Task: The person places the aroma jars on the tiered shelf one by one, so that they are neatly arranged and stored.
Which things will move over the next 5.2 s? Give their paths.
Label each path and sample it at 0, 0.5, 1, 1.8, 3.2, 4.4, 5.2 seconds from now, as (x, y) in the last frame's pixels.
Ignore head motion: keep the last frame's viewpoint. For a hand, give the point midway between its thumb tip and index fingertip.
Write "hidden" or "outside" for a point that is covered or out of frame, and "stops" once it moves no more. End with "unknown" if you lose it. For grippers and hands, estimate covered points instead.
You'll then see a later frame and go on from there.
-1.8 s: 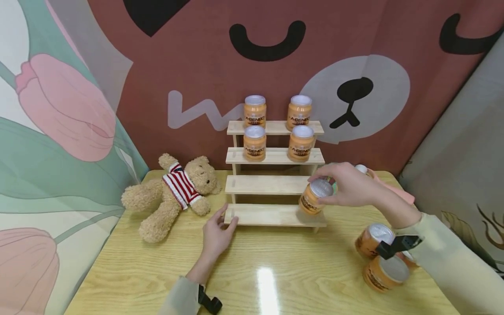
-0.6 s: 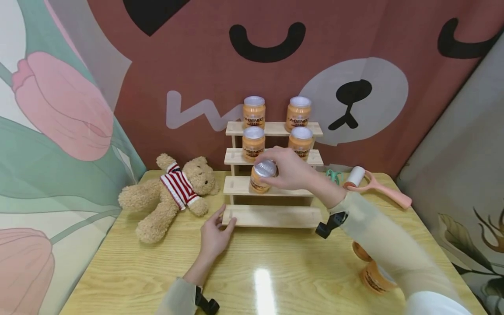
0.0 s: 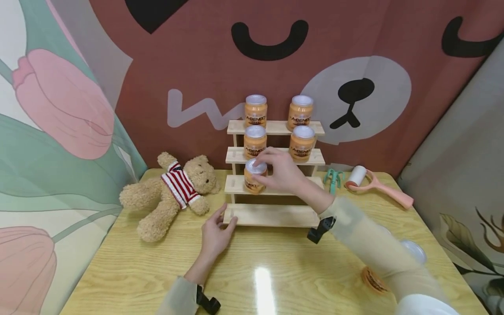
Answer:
orange aroma jar with silver lid: (379, 241) (379, 241) (379, 241) (379, 241) (379, 241) (363, 219) (338, 189)
right hand: (255, 172) (256, 172) (256, 171) (279, 161) (365, 226) (362, 214) (340, 181)

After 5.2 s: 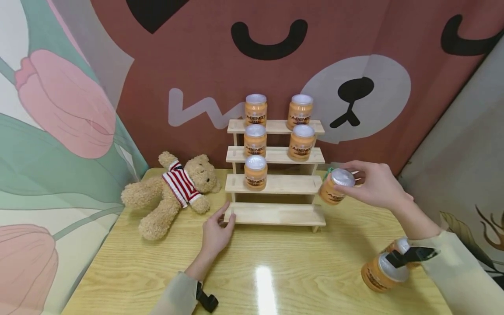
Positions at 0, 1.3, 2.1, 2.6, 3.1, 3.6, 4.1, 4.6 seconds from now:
orange aroma jar with silver lid: (336, 186) (306, 174) stops
right hand: (339, 180) (307, 168) (303, 167) (317, 163) (351, 176) (369, 206) (372, 239) (377, 259)

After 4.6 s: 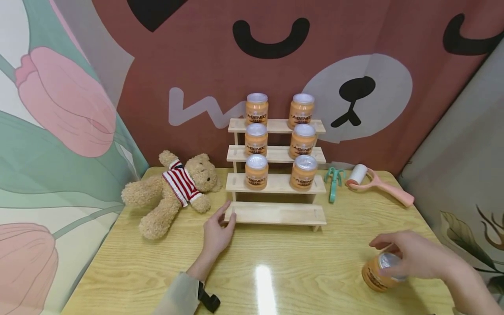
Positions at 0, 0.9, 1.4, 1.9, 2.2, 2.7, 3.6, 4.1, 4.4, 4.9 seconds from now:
orange aroma jar with silver lid: (383, 272) (370, 252) (351, 219) (328, 208) (311, 207) (280, 207) (260, 205) stops
right hand: (378, 259) (366, 246) (353, 214) (330, 202) (313, 202) (281, 202) (258, 203) (254, 202) (254, 202) (259, 202)

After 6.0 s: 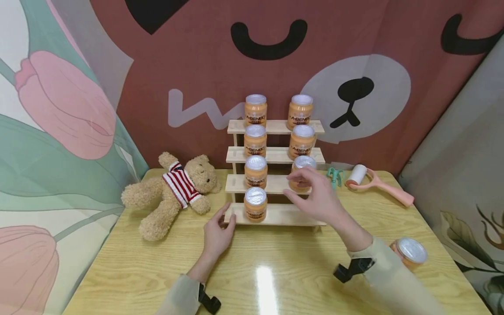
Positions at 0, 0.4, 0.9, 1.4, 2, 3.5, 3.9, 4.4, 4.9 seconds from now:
orange aroma jar with silver lid: (407, 254) (407, 254) (407, 254) (407, 254) (407, 254) (377, 221) (357, 209) (336, 204) (317, 204)
right hand: (289, 186) (342, 179) (373, 185) (388, 206) (395, 236) (373, 218) (356, 205) (333, 198) (314, 199)

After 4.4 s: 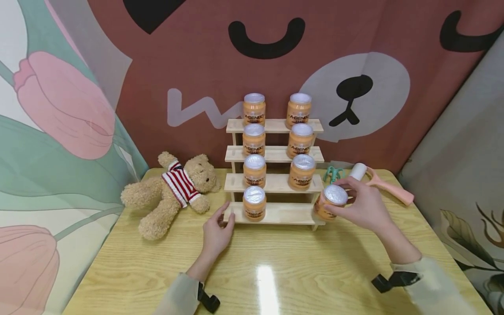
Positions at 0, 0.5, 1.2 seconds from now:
orange aroma jar with silver lid: (331, 202) (312, 202) (306, 203)
right hand: (332, 197) (312, 198) (305, 198)

